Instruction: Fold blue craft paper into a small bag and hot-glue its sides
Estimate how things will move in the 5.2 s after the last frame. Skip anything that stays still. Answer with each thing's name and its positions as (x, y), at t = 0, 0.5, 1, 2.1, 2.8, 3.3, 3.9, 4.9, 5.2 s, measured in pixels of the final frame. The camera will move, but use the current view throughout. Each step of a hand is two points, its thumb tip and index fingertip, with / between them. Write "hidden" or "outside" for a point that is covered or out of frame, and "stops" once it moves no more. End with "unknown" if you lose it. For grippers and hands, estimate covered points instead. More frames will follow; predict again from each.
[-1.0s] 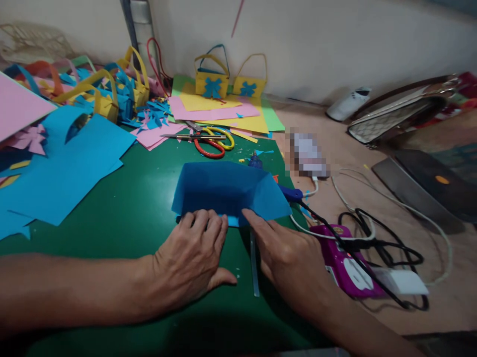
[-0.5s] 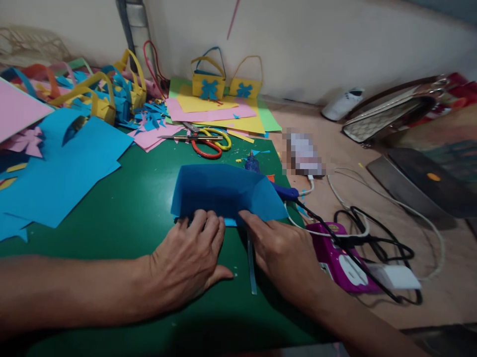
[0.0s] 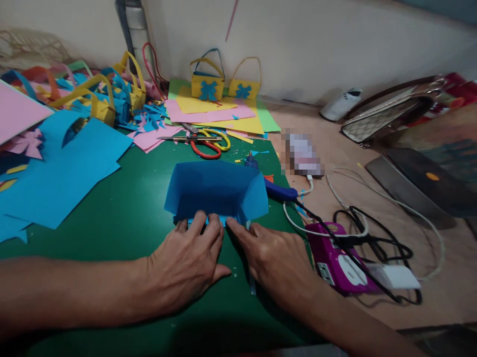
folded blue craft paper: (214, 192) (213, 197) (212, 196) (224, 197) (217, 192) (219, 195) (217, 190) (224, 200) (222, 191)
left hand: (227, 265)/(221, 225) (223, 269)/(213, 233) (218, 275)/(203, 236) (227, 253)/(213, 226) (223, 226)/(210, 217) (213, 221)/(209, 221) (214, 218)/(213, 216) (209, 300)/(207, 233) (214, 272)/(207, 223)
right hand: (247, 241)/(228, 220) (246, 250)/(228, 227) (248, 251)/(226, 227) (254, 237)/(235, 221) (251, 239)/(234, 228) (251, 240)/(237, 231) (252, 243)/(226, 223) (232, 239)/(232, 225) (233, 238)/(219, 218)

